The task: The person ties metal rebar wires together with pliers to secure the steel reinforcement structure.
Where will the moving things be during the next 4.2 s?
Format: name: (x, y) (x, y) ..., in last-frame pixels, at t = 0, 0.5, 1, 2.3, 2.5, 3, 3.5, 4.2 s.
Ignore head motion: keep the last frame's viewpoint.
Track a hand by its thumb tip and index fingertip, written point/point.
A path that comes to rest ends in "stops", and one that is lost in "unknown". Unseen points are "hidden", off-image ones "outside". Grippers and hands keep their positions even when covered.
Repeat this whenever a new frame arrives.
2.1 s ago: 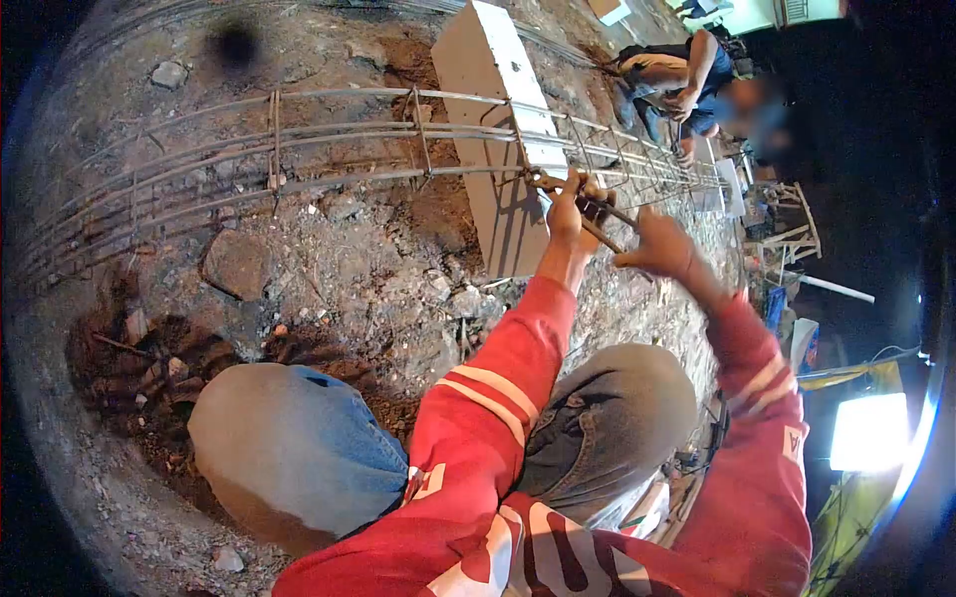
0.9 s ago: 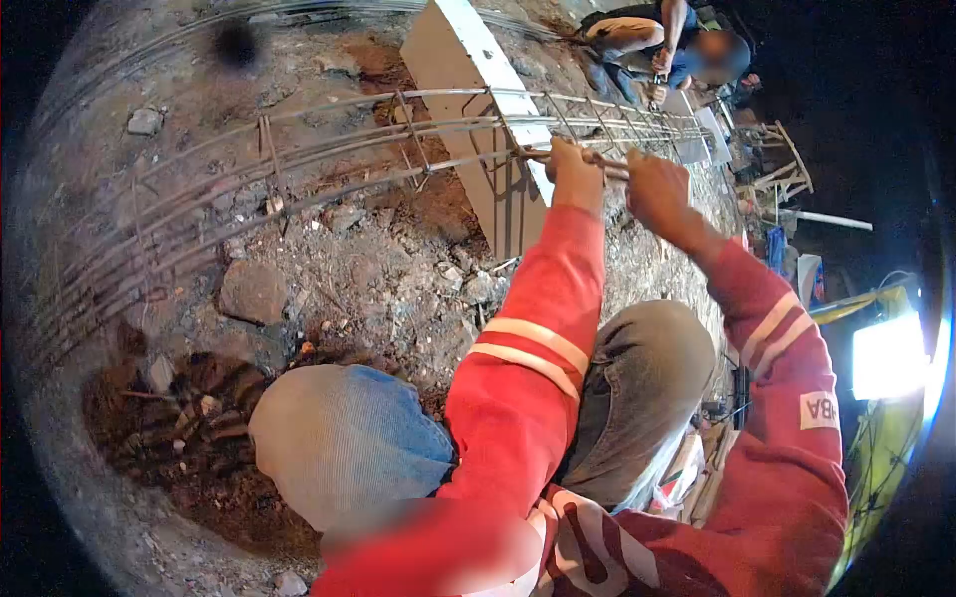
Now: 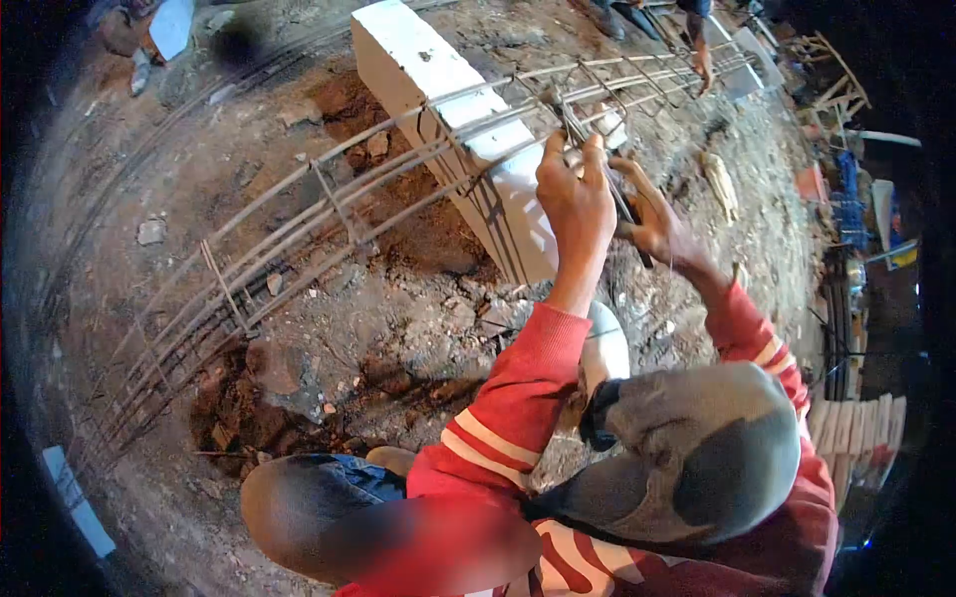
long-handled steel pliers: (597, 167) (629, 214) (526, 192) (398, 173) (393, 180) stops
thin tie wire: (657, 254) (668, 211) (656, 167) (689, 134) (628, 213) (597, 167) (553, 146) (551, 155)
left hand: (591, 142)/(569, 140) (646, 165)/(642, 176) (581, 113)/(582, 145) (516, 57)/(507, 61) (543, 141)/(537, 146) (587, 144)/(572, 144) (555, 139)/(531, 143) (554, 132)/(531, 130)
right hand: (607, 223)/(610, 168) (730, 197)/(726, 199) (709, 168)/(703, 170) (706, 151)/(694, 155) (701, 227)/(691, 227) (604, 173)/(604, 182) (549, 149)/(541, 145) (561, 179)/(546, 177)

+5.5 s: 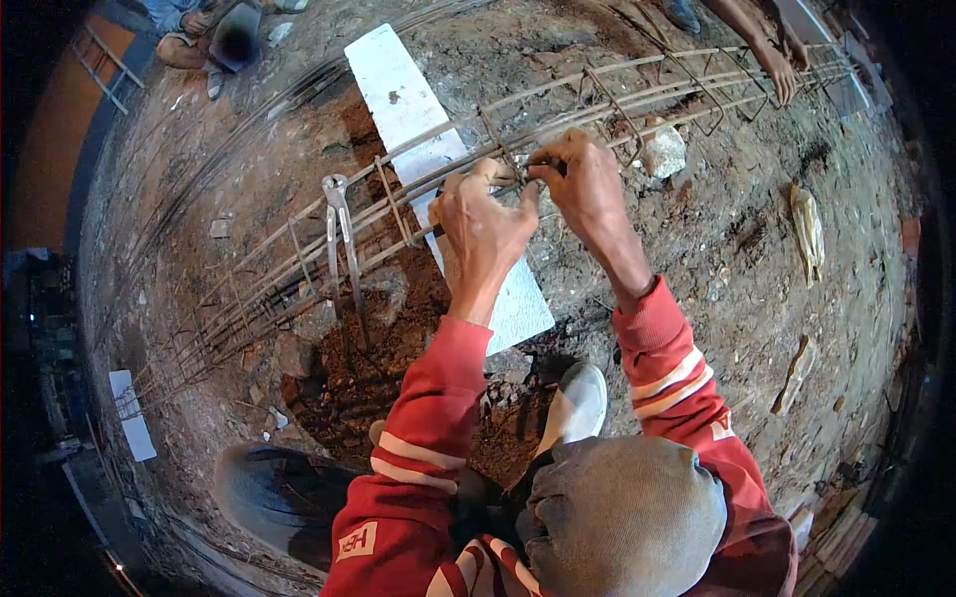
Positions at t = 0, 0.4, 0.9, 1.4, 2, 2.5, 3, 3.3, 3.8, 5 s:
long-handled steel pliers: (341, 240) (341, 240) (341, 240) (341, 240) (341, 240) (341, 240) (341, 240) (341, 240) (323, 246) (586, 231)
thin tie wire: (523, 173) (522, 169) (545, 183) (594, 241) (556, 224) (521, 210) (533, 219) (524, 190) hidden hidden
left hand: (524, 191)/(508, 180) (521, 192)/(511, 185) (519, 191)/(511, 183) (522, 188)/(510, 183) (524, 188)/(510, 182) (521, 211)/(524, 193) (525, 202)/(523, 184) (442, 186)/(429, 155) (320, 190)/(291, 170) (505, 195)/(518, 173)
right hand: (542, 168)/(543, 161) (534, 165)/(532, 149) (560, 198)/(560, 179) (599, 304)/(616, 307) (586, 361)/(600, 348) (534, 232)/(538, 234) (551, 227)/(541, 221) (535, 199)/(542, 193) (518, 205)/(547, 177) (584, 246)/(593, 230)

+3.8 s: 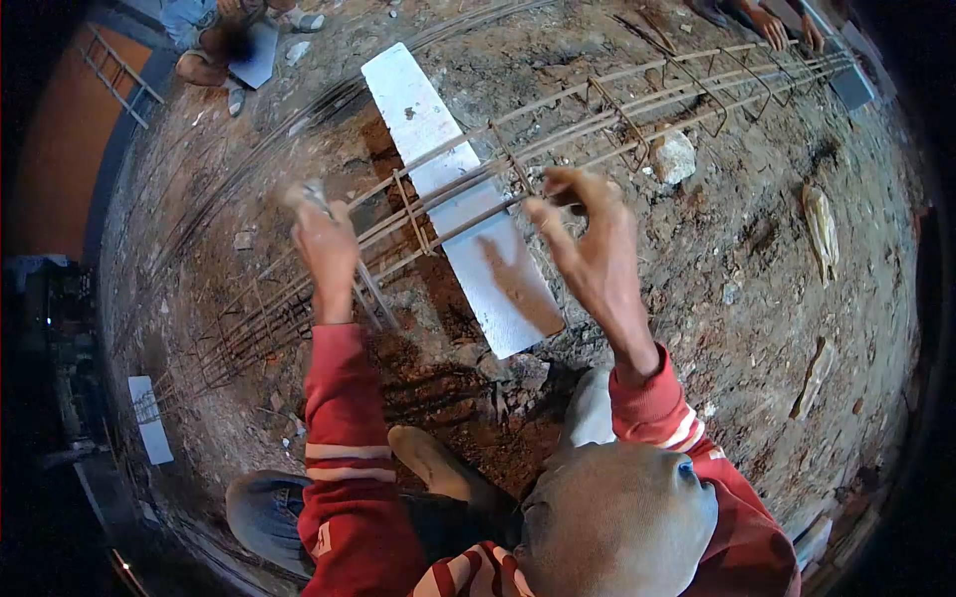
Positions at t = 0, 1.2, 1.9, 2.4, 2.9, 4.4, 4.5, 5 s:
long-handled steel pliers: (344, 254) (597, 236) (607, 250) (610, 243) (612, 233) (620, 281) (631, 280) (633, 208)
thin tie wire: hidden hidden (590, 317) hidden hidden hidden hidden (559, 220)
left hand: (341, 201)/(313, 182) (516, 203)/(528, 182) (519, 201)/(525, 181) (510, 186)/(520, 180) (508, 187)/(525, 183) (713, 317)/(727, 300) (679, 318)/(701, 292) (524, 202)/(525, 174)
right hand: (523, 209)/(553, 183) (594, 251)/(603, 235) (611, 281)/(612, 275) (631, 291)/(626, 269) (642, 281)/(645, 255) (630, 302)/(624, 279) (657, 308)/(651, 284) (700, 234)/(662, 224)

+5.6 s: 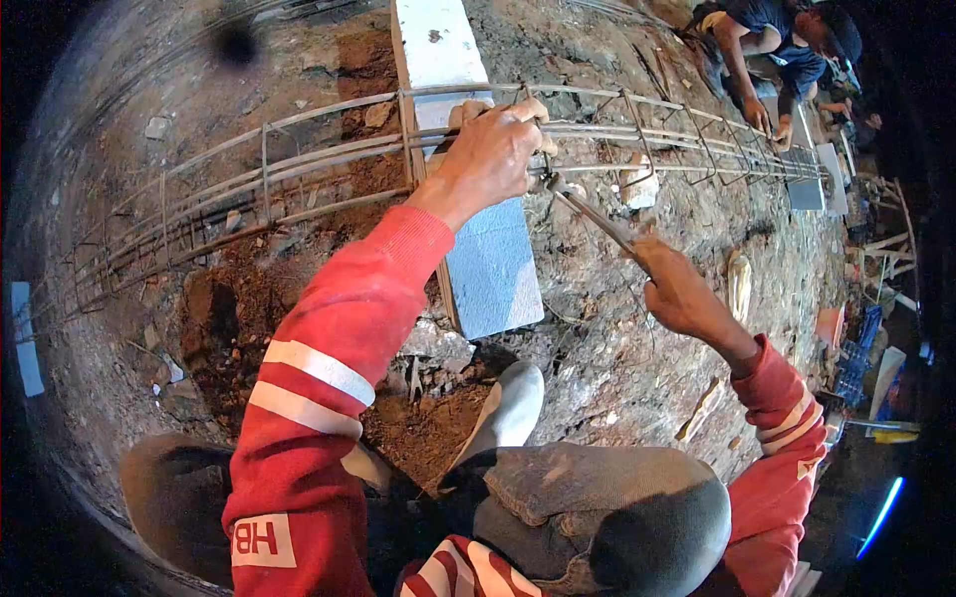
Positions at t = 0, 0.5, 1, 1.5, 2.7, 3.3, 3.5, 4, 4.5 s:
long-handled steel pliers: (605, 224) (585, 229) (580, 244) (595, 254) (629, 278) (587, 252) (592, 265) (812, 133) hidden
thin tie wire: hidden hidden hidden (665, 331) (649, 267) (685, 299) (700, 312) (741, 353) (704, 296)
left hand: (523, 166)/(547, 153) (523, 174)/(548, 155) (523, 171)/(546, 151) (515, 184)/(561, 151) (625, 269)/(610, 268) (603, 156)/(574, 131) (596, 148)/(543, 147) (766, 16)/outside outside/(666, 2)
right hand: (658, 284)/(631, 257) (608, 268)/(607, 261) (594, 306)/(600, 284) (651, 285)/(604, 271) (620, 315)/(642, 314) (609, 315)/(601, 308) (628, 320)/(585, 324) (833, 225)/(836, 179) (715, 333)/(709, 321)

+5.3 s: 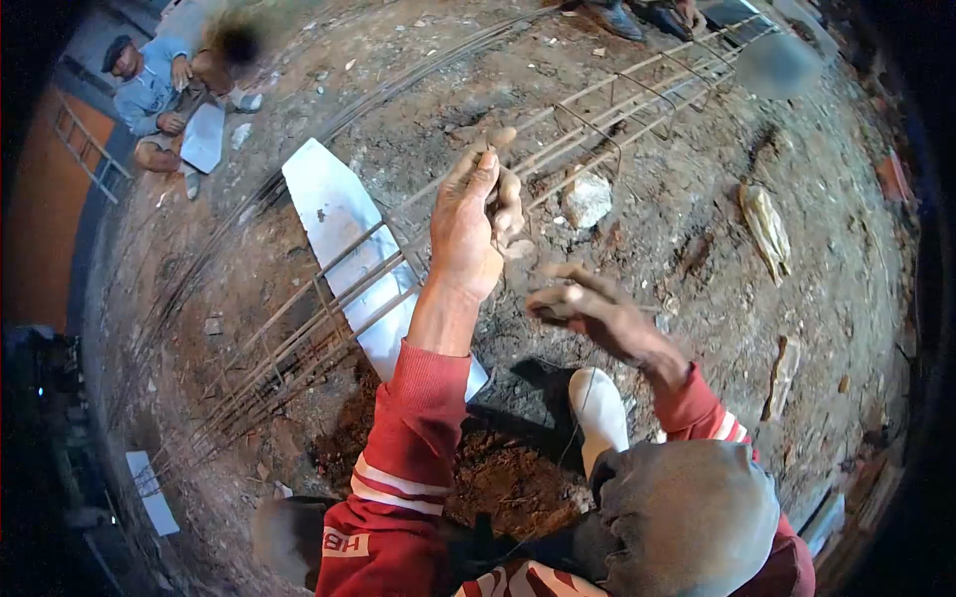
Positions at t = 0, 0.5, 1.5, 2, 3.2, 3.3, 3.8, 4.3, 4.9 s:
thin tie wire: (526, 284) (595, 200) (548, 248) (525, 239) (524, 215) (519, 213) (526, 207) (516, 203) (531, 211)
left hand: (488, 155)/(507, 143) (484, 130)/(497, 132) (524, 211)/(500, 208) (522, 219)/(493, 216) (512, 222)/(507, 212) (512, 226)/(505, 214) (518, 218)/(509, 209) (523, 224)/(515, 212) (521, 228)/(513, 217)
right hand: (573, 285)/(552, 273) (671, 247)/(668, 250) (569, 267)/(561, 270) (531, 249)/(526, 253) (540, 203)/(545, 206) (532, 196)/(537, 197) (541, 197)/(546, 196) (529, 184)/(532, 174) (543, 202)/(542, 190)

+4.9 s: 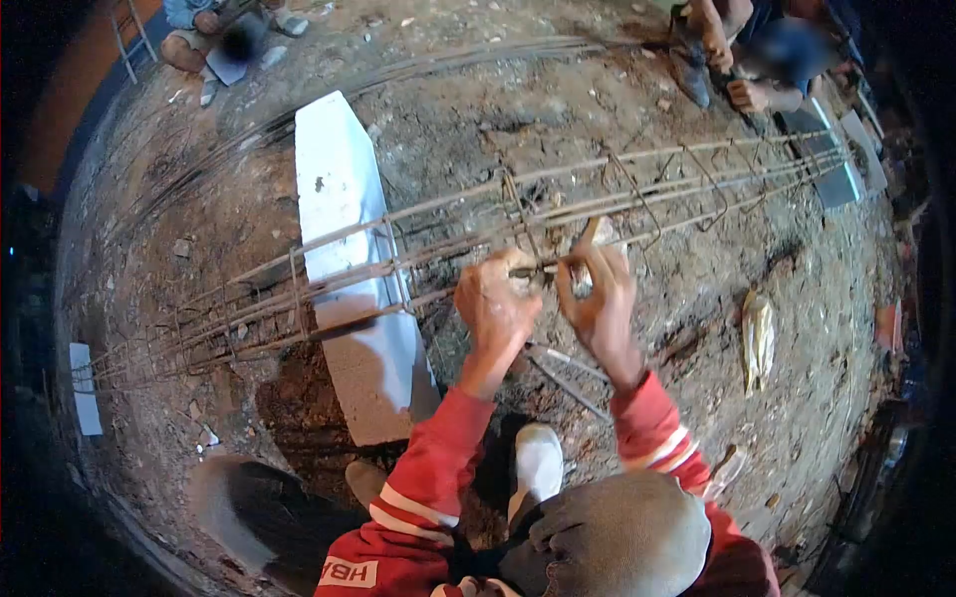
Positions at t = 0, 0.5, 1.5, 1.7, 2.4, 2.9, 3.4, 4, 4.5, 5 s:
thin tie wire: (548, 267) (549, 283) (542, 299) (536, 312) (558, 297) (556, 309) (545, 264) (556, 308) (542, 263) (575, 280)
left hand: (531, 280)/(527, 265) (543, 282)/(533, 270) (536, 282)/(538, 275) (531, 293)/(539, 278) (533, 289)/(535, 280) (532, 298)/(538, 275) (557, 274)/(533, 264) (539, 283)/(535, 272) (545, 278)/(535, 273) (549, 278)/(537, 277)
right hand: (565, 263)/(569, 252) (563, 317)/(563, 308) (567, 391)/(570, 374) (541, 342)/(547, 331) (556, 313)/(557, 312) (575, 311)/(585, 307) (549, 237)/(562, 226) (566, 310)/(578, 307) (561, 263)/(557, 250) (597, 284)/(602, 283)

